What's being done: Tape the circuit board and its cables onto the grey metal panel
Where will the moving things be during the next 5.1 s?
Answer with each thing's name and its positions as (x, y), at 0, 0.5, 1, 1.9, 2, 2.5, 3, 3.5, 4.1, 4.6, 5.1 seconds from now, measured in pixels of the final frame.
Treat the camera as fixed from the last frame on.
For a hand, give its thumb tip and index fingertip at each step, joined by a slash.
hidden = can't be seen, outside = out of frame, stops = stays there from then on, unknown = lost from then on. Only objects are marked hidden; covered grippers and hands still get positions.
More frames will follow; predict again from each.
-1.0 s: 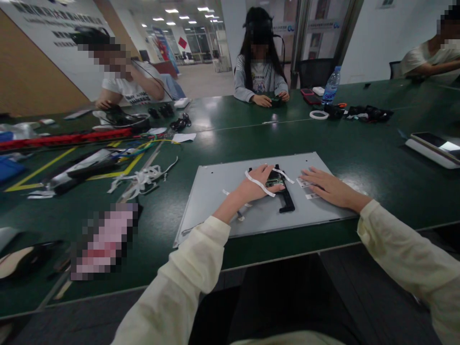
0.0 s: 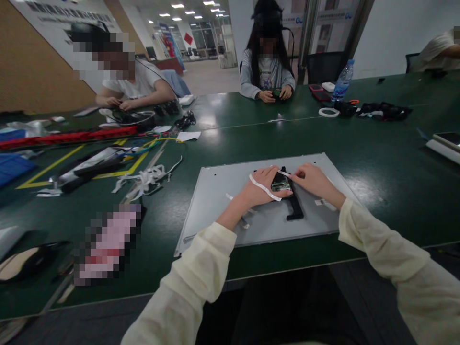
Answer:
long white tape strip: (264, 189) (264, 188) (264, 188) (265, 187) (264, 187) (264, 187) (264, 187) (216, 191) (223, 247) (226, 244) (233, 237)
white tape strip: (229, 196) (229, 196) (229, 196) (229, 196) (229, 196) (229, 196) (229, 196) (229, 196) (237, 202) (232, 197) (233, 197)
left hand: (290, 193)/(280, 169) (291, 193)/(277, 160) (291, 194)/(279, 165) (290, 193)/(281, 171) (291, 194)/(281, 170) (290, 194)/(281, 170) (291, 194)/(279, 166) (246, 188)/(245, 180) (236, 224)/(235, 205) (238, 224)/(244, 203) (241, 221)/(244, 203)
right hand: (290, 176)/(296, 181) (291, 166)/(295, 171) (290, 171)/(292, 176) (297, 180)/(290, 178) (297, 181)/(290, 181) (300, 189)/(290, 188) (306, 199)/(293, 190) (294, 207)/(281, 195) (257, 211)/(251, 209) (253, 218)/(246, 217) (256, 244)/(248, 225)

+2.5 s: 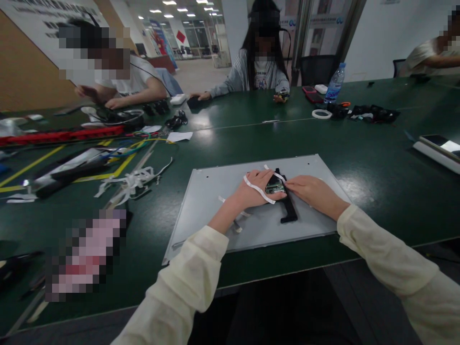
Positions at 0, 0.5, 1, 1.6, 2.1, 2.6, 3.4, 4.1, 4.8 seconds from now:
long white tape strip: (258, 190) (259, 190) (207, 196) (214, 255) (217, 252) (224, 245) (262, 236) (293, 207) (289, 208)
white tape strip: (221, 199) (221, 199) (221, 199) (230, 206) (225, 201) (225, 202) (235, 211) stops
left hand: (284, 197)/(275, 173) (285, 197)/(273, 168) (239, 191)/(239, 184) (229, 229)/(228, 209) (231, 229)/(237, 207) (235, 226)/(238, 207) (266, 208)/(263, 184) (288, 231)/(287, 207) (301, 231)/(292, 210)
right hand: (294, 191)/(285, 190) (300, 202)/(287, 193) (288, 211)/(275, 199) (251, 215)/(244, 213) (247, 223)/(239, 221) (250, 249)/(242, 230) (279, 227)/(276, 224) (305, 200)/(303, 196) (305, 201)/(305, 194)

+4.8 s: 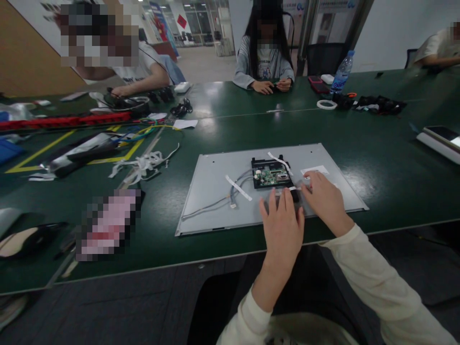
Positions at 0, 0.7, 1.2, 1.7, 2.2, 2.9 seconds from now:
left hand: (299, 209)/(292, 191) (297, 212)/(286, 193) (295, 211)/(289, 192) (295, 210)/(290, 192) (293, 212)/(290, 193) (279, 215)/(279, 193)
right hand: (304, 185)/(305, 178) (315, 185)/(308, 179) (310, 196)/(298, 184) (305, 209)/(296, 190) (303, 212)/(296, 190) (293, 219)/(280, 196)

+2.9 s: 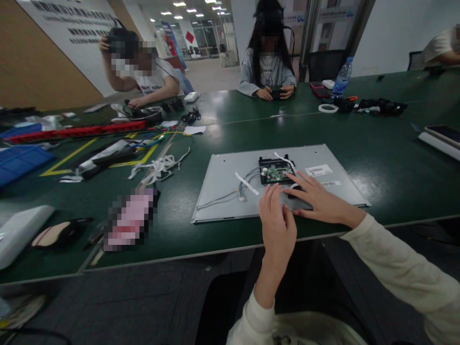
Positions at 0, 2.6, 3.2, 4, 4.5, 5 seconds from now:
circuit board in black bracket with cables: (277, 172) hidden (352, 132) (307, 150) (269, 165) (270, 164)
white tape strip: (287, 161) hidden hidden hidden (279, 151) (273, 153)
white tape strip: (247, 183) hidden (335, 126) (287, 162) (253, 188) (230, 179)
left hand: (283, 207)/(282, 187) (288, 206)/(284, 185) (293, 209)/(292, 192) (292, 208)/(293, 191) (250, 153)/(253, 143) (269, 176)/(267, 160)

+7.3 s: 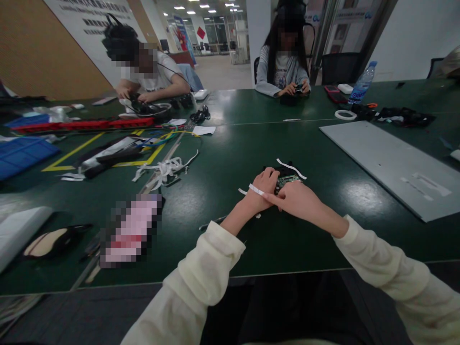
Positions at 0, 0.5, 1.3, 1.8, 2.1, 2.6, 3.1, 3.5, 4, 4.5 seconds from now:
circuit board in black bracket with cables: (286, 180) (286, 180) (288, 183) (285, 177) (282, 173) (276, 166) (275, 162) (274, 157) (283, 162) (296, 175)
grey metal panel: (392, 164) (392, 164) (392, 164) (392, 163) (389, 164) (377, 164) (355, 169) (337, 176) (300, 193) (290, 193)
long white tape strip: (259, 192) (266, 196) (264, 195) (258, 189) (256, 188) (247, 181) (246, 181) (242, 177) (249, 179) (271, 187)
white tape strip: (292, 168) (292, 168) (292, 169) (289, 163) (287, 160) (280, 150) (280, 146) (279, 141) (289, 144) (302, 162)
white tape strip: (242, 191) (242, 191) (242, 191) (247, 192) (250, 193) (255, 194) hidden hidden hidden hidden
left hand: (281, 194)/(282, 178) (282, 191)/(281, 186) (287, 195)/(278, 182) (285, 189)/(273, 176) (281, 186)/(270, 174) (274, 177)/(263, 166) (273, 175)/(262, 162) (270, 172)/(259, 159) (277, 174)/(267, 160) (292, 187)/(285, 173)
right hand: (264, 196)/(283, 211) (275, 196)/(267, 194) (306, 175)/(301, 155) (355, 163)/(361, 161) (354, 166)/(359, 162) (341, 173)/(343, 161) (331, 190)/(326, 172) (323, 208)/(311, 187) (317, 240)/(295, 220) (345, 205)/(329, 202)

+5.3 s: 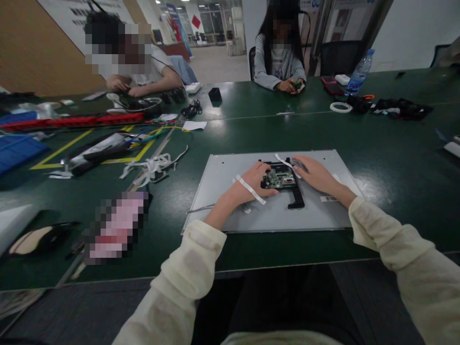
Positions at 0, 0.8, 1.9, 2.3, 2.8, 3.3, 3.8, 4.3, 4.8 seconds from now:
circuit board in black bracket with cables: (279, 178) (277, 179) (279, 179) (278, 179) (278, 175) (289, 174) stops
long white tape strip: (251, 190) (226, 215) (230, 210) (229, 212) (231, 215) (278, 176) stops
left hand: (274, 191)/(274, 171) (240, 199)/(239, 190) (236, 194)/(242, 194) (236, 194)/(241, 195) (241, 193)/(242, 190) (287, 162)/(290, 159) (281, 166)/(287, 159) (281, 166)/(286, 162) (281, 167)/(286, 164)
right hand: (295, 167)/(290, 159) (296, 169)/(290, 161) (294, 181)/(291, 155) (291, 196)/(286, 158) (292, 184)/(288, 154) (292, 185)/(290, 153) (303, 176)/(295, 168) (306, 171)/(299, 171) (305, 175)/(297, 175)

